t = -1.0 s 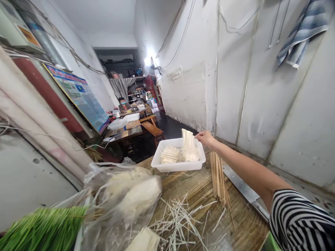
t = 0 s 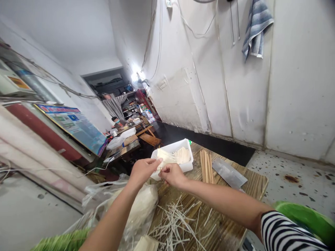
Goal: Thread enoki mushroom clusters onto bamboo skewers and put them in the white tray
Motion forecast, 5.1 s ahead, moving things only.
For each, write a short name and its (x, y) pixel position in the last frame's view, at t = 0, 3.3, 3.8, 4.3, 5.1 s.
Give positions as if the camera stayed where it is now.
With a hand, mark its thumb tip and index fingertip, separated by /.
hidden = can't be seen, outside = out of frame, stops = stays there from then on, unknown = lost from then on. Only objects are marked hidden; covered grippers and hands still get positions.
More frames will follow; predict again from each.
right hand: (158, 172)/(159, 173) (217, 186)/(218, 181) (218, 192)/(221, 192) outside outside

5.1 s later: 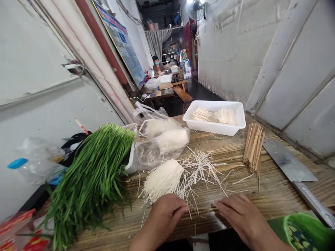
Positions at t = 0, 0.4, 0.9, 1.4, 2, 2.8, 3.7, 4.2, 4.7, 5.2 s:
bamboo skewer: (214, 203) (220, 195) (220, 195) (227, 190) (228, 179) (222, 173) (226, 173) stops
slim enoki mushroom cluster: hidden hidden (164, 176) (152, 159) (197, 177) (198, 174) (199, 173) (200, 174) stops
left hand: (185, 203)/(187, 210) (168, 175)/(169, 170) (167, 173)/(167, 172) (154, 154)/(152, 150) (193, 161)/(195, 161) (197, 163)/(199, 161) (198, 163)/(201, 160) (200, 164)/(202, 161) stops
right hand: (225, 212)/(215, 204) (230, 204)/(220, 197) (231, 203)/(221, 197) (237, 202)/(228, 191) (245, 191)/(230, 182) (238, 184)/(225, 178) (243, 183)/(229, 177) stops

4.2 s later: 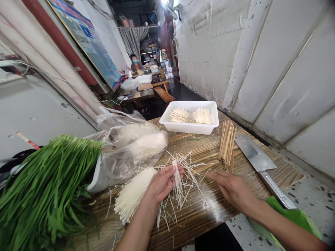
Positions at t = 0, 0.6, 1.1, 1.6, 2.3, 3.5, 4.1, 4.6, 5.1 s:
slim enoki mushroom cluster: (177, 178) (178, 178) (178, 178) (178, 178) (179, 179) (181, 179) (182, 180) (184, 180) (185, 179)
left hand: (177, 168)/(179, 165) (177, 168)/(180, 165) (178, 168)/(181, 166) (178, 168)/(181, 165) (179, 168)/(182, 166) (181, 168)/(184, 166) (183, 169)/(186, 167) (185, 170)/(188, 168) (189, 167)/(190, 167)

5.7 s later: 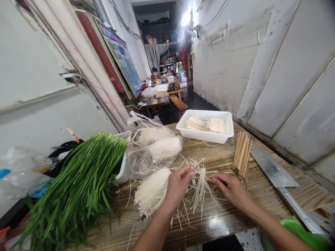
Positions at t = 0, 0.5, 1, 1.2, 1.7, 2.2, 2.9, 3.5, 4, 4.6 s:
bamboo skewer: (208, 172) (210, 172) (209, 172) (210, 171) (211, 172) (211, 171) (210, 172) (206, 174) (200, 180) (199, 185)
slim enoki mushroom cluster: (201, 185) (202, 185) (202, 184) (202, 185) (203, 185) (202, 185) (202, 185) (199, 181) (193, 192) (194, 197)
thick enoki mushroom cluster: hidden hidden hidden hidden hidden hidden (151, 179) (137, 174) (157, 196) (160, 200)
left hand: (194, 172)/(193, 167) (166, 178)/(168, 164) (165, 178)/(167, 165) (165, 177)/(168, 168) (167, 173)/(167, 169) (167, 175)/(166, 174) (161, 179)/(163, 177) (142, 162)/(147, 161) (157, 178)/(162, 175) (160, 182)/(163, 180)
right hand: (213, 179)/(208, 179) (215, 179)/(209, 178) (215, 179)/(209, 178) (215, 179)/(209, 178) (216, 179)/(210, 178) (216, 180)/(210, 178) (215, 180)/(210, 178) (216, 182)/(208, 178) (212, 190)/(199, 188) (213, 194)/(201, 193)

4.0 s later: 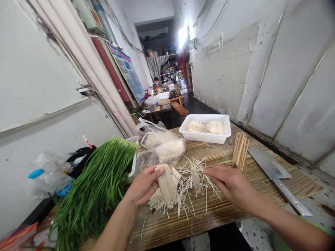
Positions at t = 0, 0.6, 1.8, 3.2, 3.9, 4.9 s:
slim enoki mushroom cluster: (196, 178) (197, 183) (200, 187) (199, 187) (200, 187) (196, 184)
thick enoki mushroom cluster: (167, 183) (169, 186) (170, 189) (174, 189) stops
left hand: (166, 169)/(170, 167) (169, 171)/(171, 171) (173, 173)/(176, 174) (180, 175)/(182, 173) (180, 179)/(184, 173) (181, 174)/(184, 166)
right hand: (211, 176)/(200, 176) (212, 180)/(202, 180) (215, 181)/(207, 184) (212, 180)/(205, 183) (212, 179)/(207, 184) (205, 176)/(203, 182)

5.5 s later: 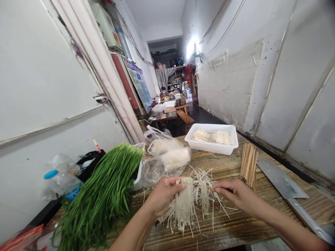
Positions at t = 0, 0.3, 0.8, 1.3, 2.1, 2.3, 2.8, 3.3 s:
bamboo skewer: (204, 182) (204, 183) (205, 178) (209, 176) (213, 175) (213, 175) (212, 176) (215, 179)
slim enoki mushroom cluster: (204, 195) (203, 196) (205, 190) (208, 186) (214, 185) (213, 184) (212, 186) (215, 188)
thick enoki mushroom cluster: (185, 198) (189, 199) (192, 187) (197, 182) (201, 178) (200, 178) (200, 179) (203, 182)
small enoki mushroom sprig: hidden hidden hidden (179, 180) (186, 167) (188, 171) (190, 176) (193, 179)
left hand: (188, 186)/(192, 181) (192, 187)/(194, 180) (185, 173)/(185, 167) (186, 174)/(184, 172) (192, 164)/(189, 163) (193, 164)/(191, 162) (194, 170)/(194, 167) (198, 171)/(197, 168)
right hand: (214, 189)/(213, 196) (214, 188)/(212, 196) (217, 184)/(214, 191) (218, 182)/(216, 189) (226, 183)/(220, 185) (225, 182)/(218, 184) (224, 184)/(218, 188) (227, 187)/(222, 191)

